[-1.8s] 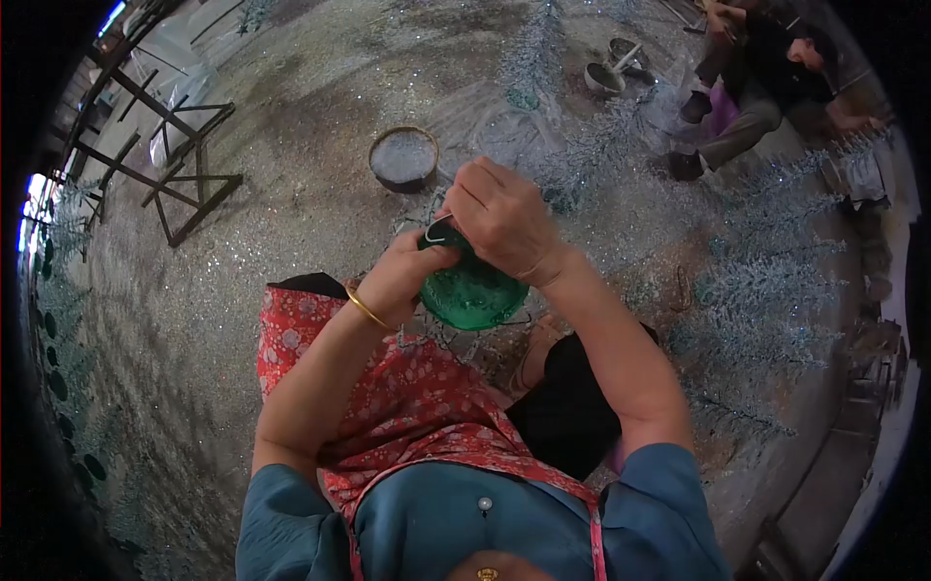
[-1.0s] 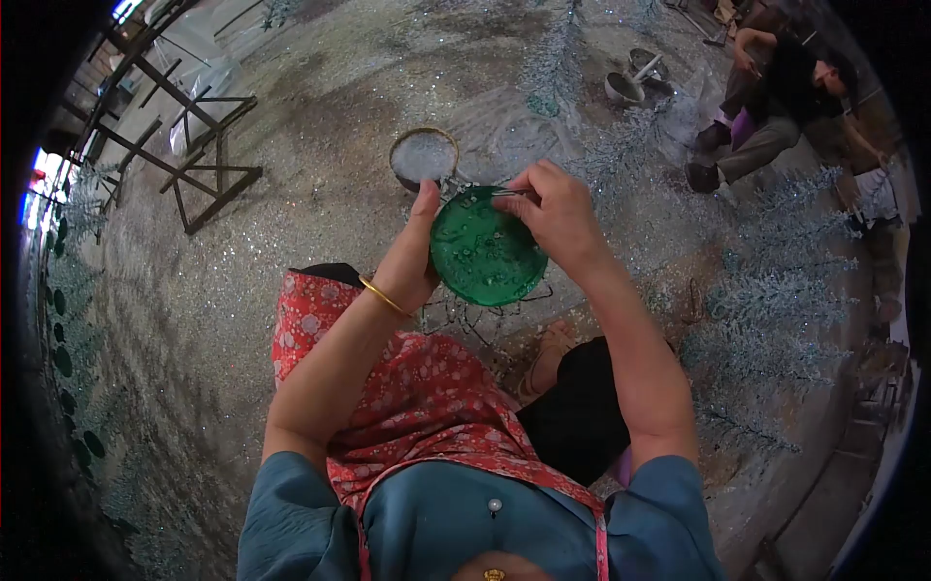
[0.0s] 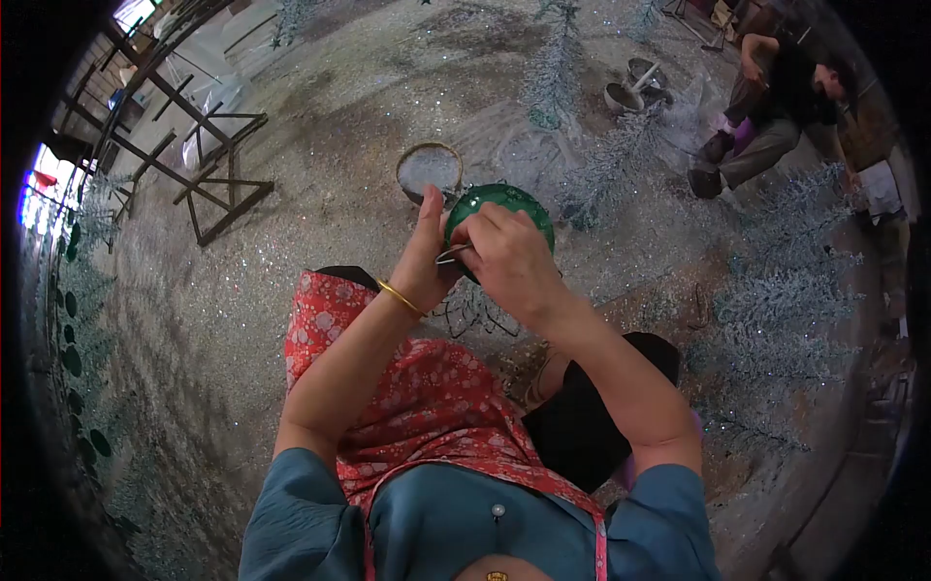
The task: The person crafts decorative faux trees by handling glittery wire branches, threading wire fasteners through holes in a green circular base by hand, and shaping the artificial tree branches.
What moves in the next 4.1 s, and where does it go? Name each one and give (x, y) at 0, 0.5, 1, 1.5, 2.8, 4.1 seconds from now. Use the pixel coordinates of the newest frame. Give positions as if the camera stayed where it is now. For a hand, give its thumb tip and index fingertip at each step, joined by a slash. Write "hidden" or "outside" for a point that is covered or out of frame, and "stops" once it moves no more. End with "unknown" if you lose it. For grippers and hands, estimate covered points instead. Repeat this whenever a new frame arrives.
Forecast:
glittery faux tree with green round base: (477, 276) (480, 238) (433, 164) (397, 19) (403, 64) (521, 169)
small metal scissors: (452, 256) (583, 165) (586, 265) hidden (736, 152) (605, 112)
left hand: (426, 189)/(480, 223) (436, 181)/(463, 181) (379, 17)/(397, 17) unknown
right hand: (469, 250)/(471, 240) (569, 176)/(575, 184) (587, 253)/(570, 256) (479, 261)/(462, 258) (750, 106)/(744, 106) (589, 62)/(573, 78)

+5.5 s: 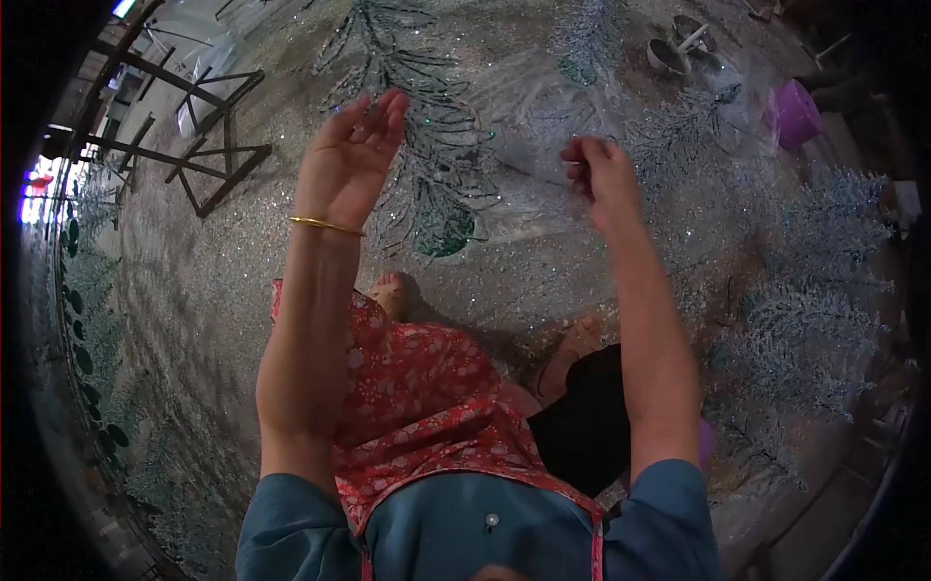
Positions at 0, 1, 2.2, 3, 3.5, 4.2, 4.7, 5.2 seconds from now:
glittery faux tree with green round base: (415, 123) (424, 122) (403, 127) (406, 112) (500, 107) (432, 85) (563, 107) (478, 94)
small metal scissors: (594, 142) (578, 141) (578, 118) (480, 196) (515, 173) (595, 170) (572, 168) (676, 151)
left hand: (354, 104)/(370, 101) (338, 103)/(358, 91) (312, 103)/(330, 91) (318, 78)/(343, 59) (399, 103)/(446, 74) (315, 32)/(357, 6) (473, 69)/(496, 57) outside
right hand: (576, 142)/(563, 148) (548, 145)/(545, 165) (560, 117)/(558, 121) (452, 213)/(431, 191) (485, 182)/(458, 162) (577, 188)/(537, 159) (544, 156)/(522, 165) (657, 156)/(641, 160)

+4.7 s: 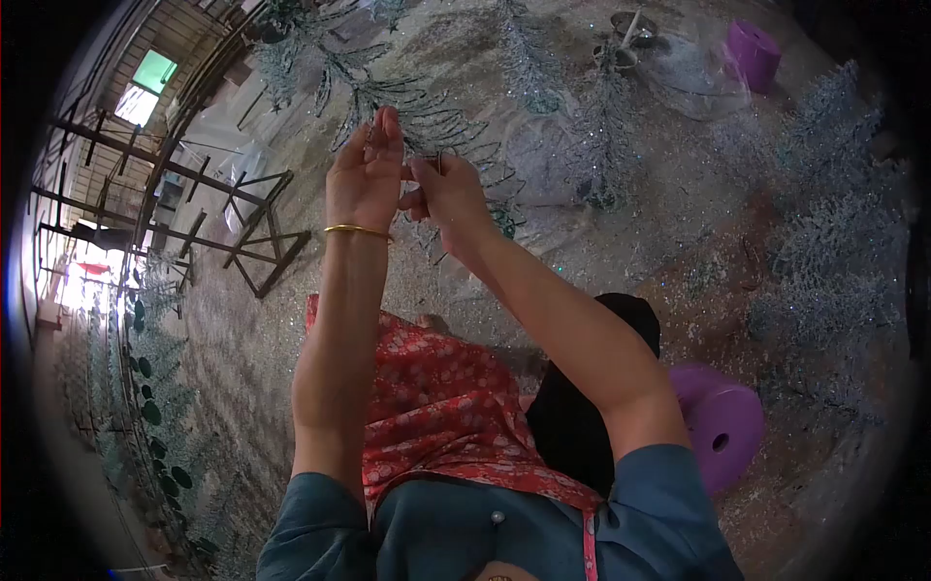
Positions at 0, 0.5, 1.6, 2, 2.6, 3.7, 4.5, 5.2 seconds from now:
glittery faux tree with green round base: (419, 128) (378, 142) (341, 114) (342, 118) (340, 125) (335, 140) (344, 143) (340, 134)
small metal scissors: (441, 160) (517, 116) (452, 199) (449, 196) (441, 203) (498, 117) (482, 165) (463, 224)
left hand: (357, 130)/(371, 119) (294, 109)/(311, 88) (226, 64)/(253, 38) (224, 68)/(254, 40) (231, 80)/(256, 53) (271, 125)/(283, 113) (262, 116)/(280, 92) (216, 80)/(243, 52)
right hand: (416, 159)/(410, 170) (499, 126)/(501, 136) (429, 173)/(420, 184) (434, 169)/(427, 182) (419, 177)/(418, 187) (481, 122)/(480, 137) (465, 176)/(467, 178) (444, 234)/(430, 234)

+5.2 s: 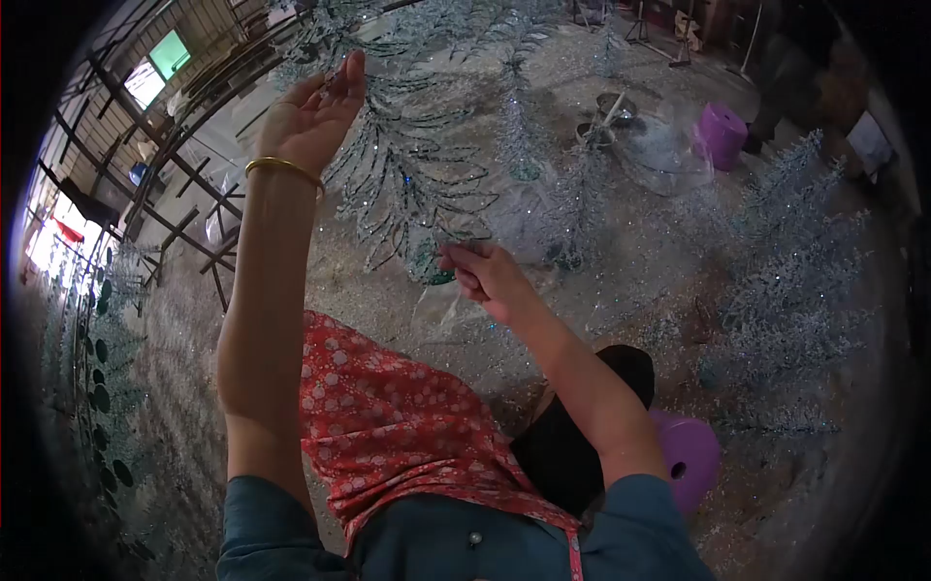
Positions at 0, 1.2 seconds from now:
glittery faux tree with green round base: (400, 157) (354, 198)
small metal scissors: (473, 251) (449, 176)
left hand: (317, 75)/(341, 62) (326, 195)/(337, 191)
right hand: (457, 257)/(444, 256) (428, 172)/(426, 179)

